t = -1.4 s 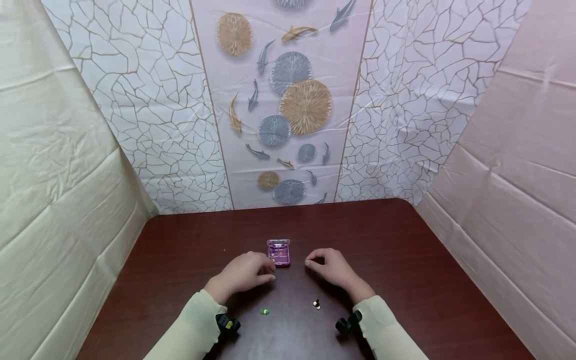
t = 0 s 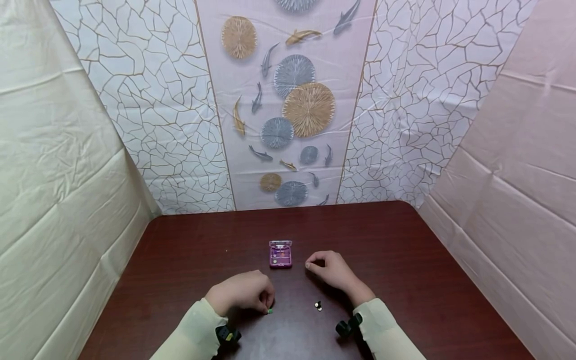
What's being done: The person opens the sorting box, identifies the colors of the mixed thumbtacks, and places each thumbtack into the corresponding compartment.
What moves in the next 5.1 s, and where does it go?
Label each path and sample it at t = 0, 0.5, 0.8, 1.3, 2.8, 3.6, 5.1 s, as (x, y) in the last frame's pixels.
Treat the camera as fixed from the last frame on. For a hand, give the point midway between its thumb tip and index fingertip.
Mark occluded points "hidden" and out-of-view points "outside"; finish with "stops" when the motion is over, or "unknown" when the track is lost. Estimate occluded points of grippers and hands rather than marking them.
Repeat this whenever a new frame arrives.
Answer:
green thumbtack: hidden (267, 306) (269, 298) (274, 277) hidden (275, 261) (276, 261)
left hand: (273, 307) (275, 304) (276, 294) (280, 273) (282, 254) (282, 256) (277, 314)

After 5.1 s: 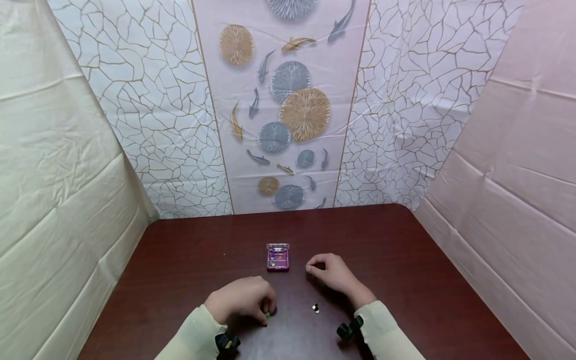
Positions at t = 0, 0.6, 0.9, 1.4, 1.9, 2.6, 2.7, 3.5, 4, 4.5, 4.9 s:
green thumbtack: (267, 315) (270, 314) (271, 313) (271, 308) hidden hidden hidden hidden hidden hidden (271, 262)
left hand: (274, 316) (275, 310) (273, 309) (275, 305) (281, 280) (282, 262) (282, 262) (281, 259) (281, 261) (281, 279) (277, 309)

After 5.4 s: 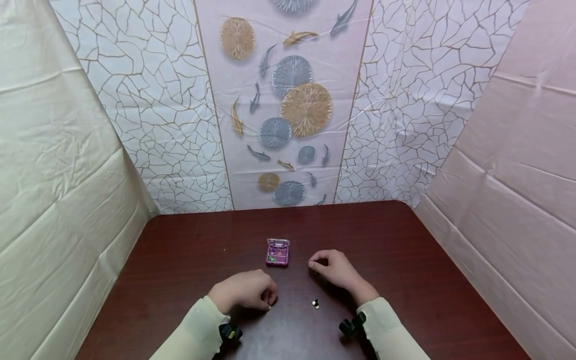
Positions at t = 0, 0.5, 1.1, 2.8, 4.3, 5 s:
left hand: (274, 303) (275, 295) (276, 269) unknown
right hand: (315, 262) (315, 262) (315, 263) (316, 263) (320, 301) (317, 294)

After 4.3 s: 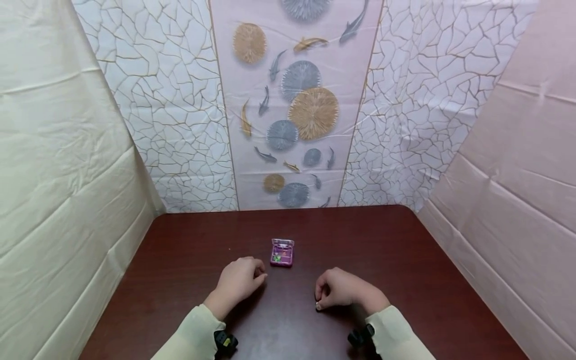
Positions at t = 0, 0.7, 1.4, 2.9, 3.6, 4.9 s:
black thumbtack: (318, 303) (314, 299) (312, 292) hidden (286, 257) (285, 259)
right hand: (324, 301) (322, 294) (317, 287) (290, 255) stops

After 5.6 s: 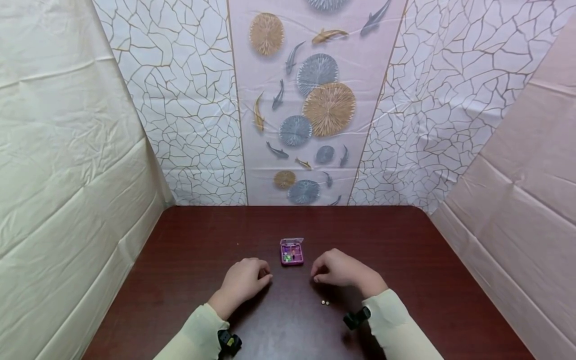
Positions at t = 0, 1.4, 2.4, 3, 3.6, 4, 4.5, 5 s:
black thumbtack: (323, 302) (318, 294) hidden (298, 256) stops
right hand: (318, 277) (325, 290) (302, 253) (302, 252) (302, 253) (304, 252) (322, 262) (334, 297)

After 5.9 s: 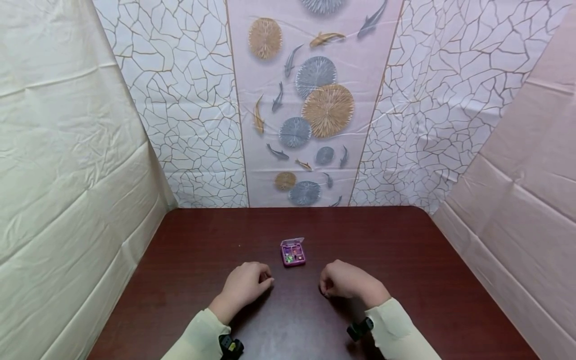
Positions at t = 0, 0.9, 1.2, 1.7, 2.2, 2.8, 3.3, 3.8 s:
black thumbtack: (324, 294) (303, 264) (298, 256) stops

